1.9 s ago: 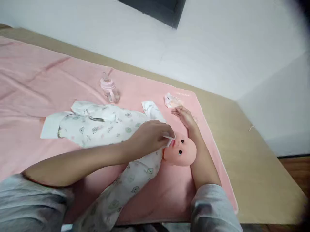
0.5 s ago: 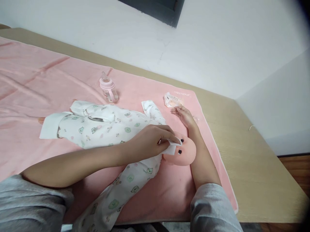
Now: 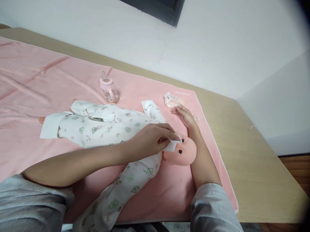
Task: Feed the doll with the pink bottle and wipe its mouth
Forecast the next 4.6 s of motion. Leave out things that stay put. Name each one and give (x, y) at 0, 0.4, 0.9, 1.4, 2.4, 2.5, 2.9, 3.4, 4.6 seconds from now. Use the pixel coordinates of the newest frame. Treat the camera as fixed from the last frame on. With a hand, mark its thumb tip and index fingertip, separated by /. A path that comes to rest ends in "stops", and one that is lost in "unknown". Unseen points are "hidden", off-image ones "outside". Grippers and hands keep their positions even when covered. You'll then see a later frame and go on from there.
white folded wipe: (172, 144) (172, 142) (168, 146) (168, 149) (168, 144) (168, 144) (169, 141) (170, 140) (172, 146)
left hand: (165, 139)/(182, 142) (165, 137)/(180, 139) (171, 144)/(170, 143) (170, 143)/(167, 146) (168, 141)/(166, 142) (168, 141)/(166, 142) (167, 138)/(166, 139) (164, 136)/(175, 139) (166, 141)/(178, 146)

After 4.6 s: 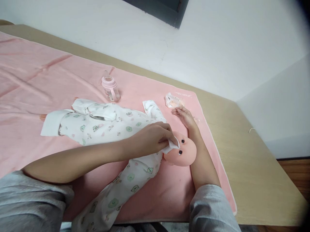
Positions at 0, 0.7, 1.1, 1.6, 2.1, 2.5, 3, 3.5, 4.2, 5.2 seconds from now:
white folded wipe: (172, 146) (172, 143) (165, 115) (158, 110) (181, 111) (181, 95) (175, 99) stops
pink baby bottle: (110, 88) (110, 88) (110, 88) (110, 88) (110, 88) (110, 88) (110, 89) (111, 89) (109, 83) (139, 87)
clear bottle cap: (197, 121) (197, 121) (197, 121) (197, 121) (197, 121) (197, 121) (197, 121) (197, 120) (196, 121) (198, 105)
left hand: (167, 141)/(179, 147) (166, 138)/(178, 142) (164, 119)/(170, 122) (151, 100)/(158, 105) (86, 49)/(93, 50) (105, 88)/(104, 74) (106, 93)/(111, 82) (108, 95)/(111, 83) (108, 91)/(109, 76) (139, 95)/(137, 77)
right hand: (177, 110)/(176, 109) (178, 110)/(176, 109) (178, 106)/(176, 101) (163, 107)/(162, 107) (184, 106)/(187, 104) (184, 95)/(185, 92) (192, 107)/(190, 104) (191, 121)/(203, 116) (191, 121)/(202, 118) (190, 108)/(201, 99)

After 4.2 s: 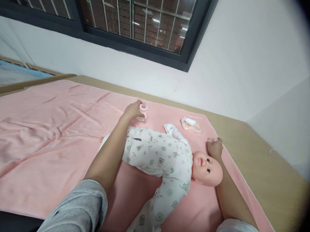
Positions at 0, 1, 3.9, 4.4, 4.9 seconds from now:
pink baby bottle: (142, 111) (170, 116) (225, 139) stops
clear bottle cap: (213, 140) (215, 127) (234, 134) stops
left hand: (143, 117)/(143, 106) (172, 121)/(171, 109) unknown
right hand: (208, 141)/(218, 138) (209, 130)/(216, 122) (216, 141)/(235, 140) (216, 140)/(231, 140) (216, 141)/(228, 140)

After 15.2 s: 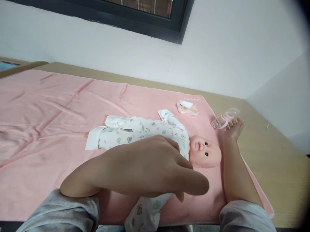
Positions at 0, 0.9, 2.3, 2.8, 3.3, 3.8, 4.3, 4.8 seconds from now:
pink baby bottle: (224, 119) (228, 113) (200, 123) (187, 119) (147, 97) (143, 106) (138, 105) (140, 105)
clear bottle cap: (233, 113) (241, 109) (219, 113) (239, 112) (218, 114) (212, 122) stops
right hand: (240, 121)/(237, 120) (226, 112)/(242, 109) (194, 136)/(222, 104) (217, 124)/(235, 102) (210, 116)/(220, 114) (205, 123)/(214, 119) stops

